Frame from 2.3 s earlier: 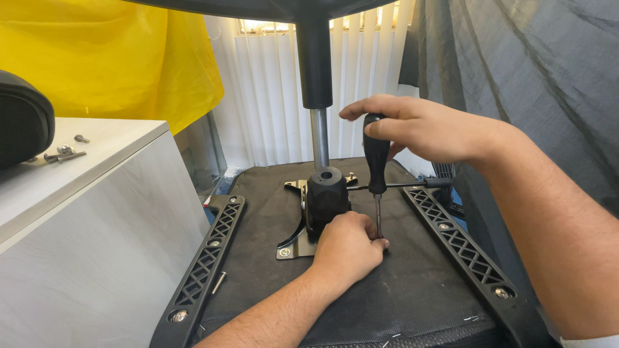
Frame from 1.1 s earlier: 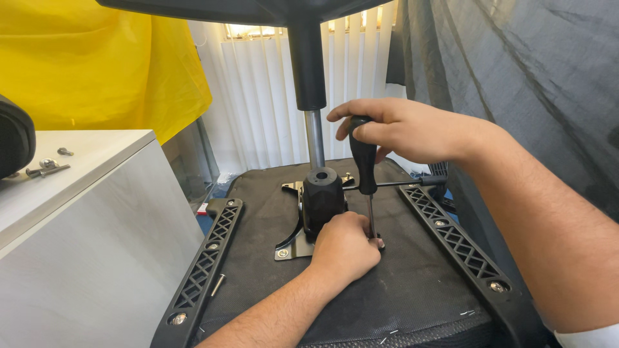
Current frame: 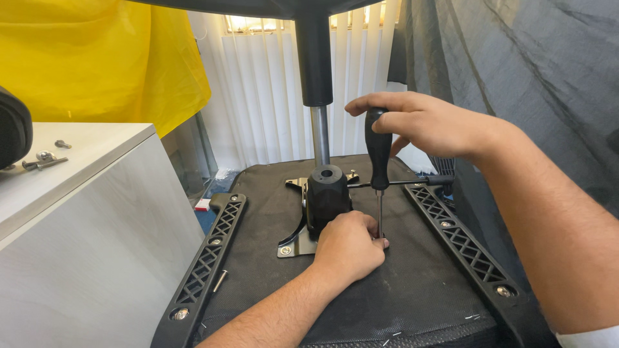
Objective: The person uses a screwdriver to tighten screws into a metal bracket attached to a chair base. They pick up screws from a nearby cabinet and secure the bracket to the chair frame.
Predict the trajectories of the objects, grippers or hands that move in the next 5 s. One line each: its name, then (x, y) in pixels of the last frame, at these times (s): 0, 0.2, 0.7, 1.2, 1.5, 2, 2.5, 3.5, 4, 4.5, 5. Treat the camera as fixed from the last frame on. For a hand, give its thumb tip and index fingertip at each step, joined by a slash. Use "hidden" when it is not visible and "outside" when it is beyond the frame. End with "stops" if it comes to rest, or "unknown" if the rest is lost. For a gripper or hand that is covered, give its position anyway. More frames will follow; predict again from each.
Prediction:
right hand: (366, 123)/(339, 104) (357, 129)/(359, 127) (357, 128)/(357, 127) (373, 121)/(360, 112) (362, 120)/(374, 125) (361, 121)/(372, 124) (362, 136)/(364, 121) (383, 125)/(362, 119) (363, 125)/(373, 117) (363, 136)/(374, 126) (366, 142)/(370, 121)

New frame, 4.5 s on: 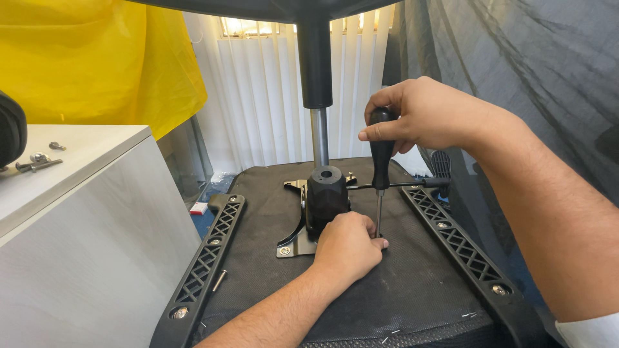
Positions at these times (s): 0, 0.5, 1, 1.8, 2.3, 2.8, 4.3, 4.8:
left hand: (385, 246)/(373, 244) (385, 245)/(372, 244) (382, 244)/(374, 237) (375, 235)/(379, 237) (375, 241)/(376, 237) (380, 240)/(373, 241) (386, 235)/(377, 242) (384, 242)/(374, 246)
right hand: (362, 138)/(372, 128) (364, 143)/(369, 123) (384, 151)/(371, 117) (405, 140)/(381, 110) (391, 145)/(369, 112) (375, 148)/(355, 110) (374, 133)/(362, 110) (385, 142)/(365, 114)

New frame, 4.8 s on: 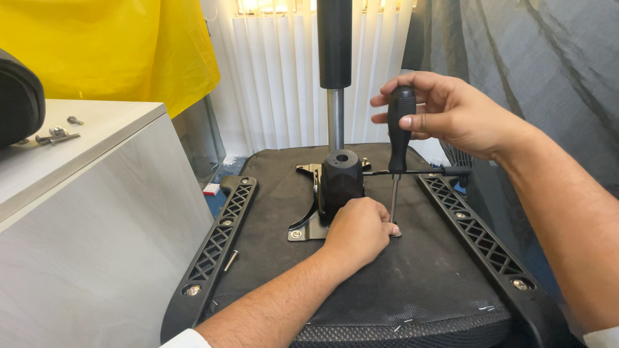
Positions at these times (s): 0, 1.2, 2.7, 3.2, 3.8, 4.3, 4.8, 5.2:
black-handled screwdriver: (398, 154) (399, 155) (405, 150) (400, 154) (395, 158) (396, 159) (405, 155) (446, 144)
left hand: (397, 230)/(386, 234) (395, 216)/(396, 214) (385, 220)/(393, 216) (393, 222)/(391, 215) (394, 218)/(392, 217) (395, 219)/(394, 221) (395, 220)/(394, 215) (354, 248)/(364, 233)
right hand: (404, 126)/(384, 95) (395, 111)/(387, 97) (403, 112)/(399, 91) (391, 125)/(393, 94) (394, 109)/(386, 94) (399, 82)/(389, 115) (417, 71)/(402, 103) (405, 106)/(408, 102)

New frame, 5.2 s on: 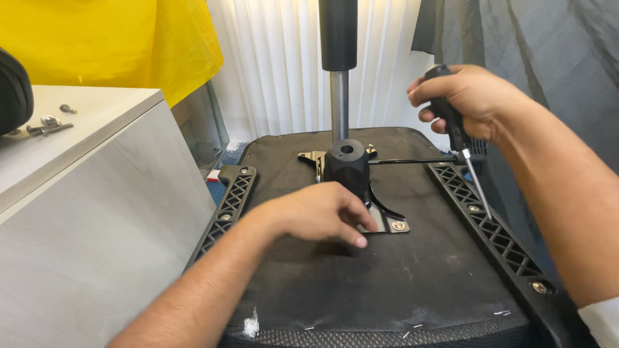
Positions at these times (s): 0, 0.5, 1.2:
black-handled screwdriver: (458, 137) (402, 130) (396, 133)
left hand: (360, 247)/(370, 231) (305, 141)/(308, 138) (303, 145)/(305, 145)
right hand: (415, 97)/(417, 93) (368, 137)/(377, 136) (365, 144)/(373, 143)

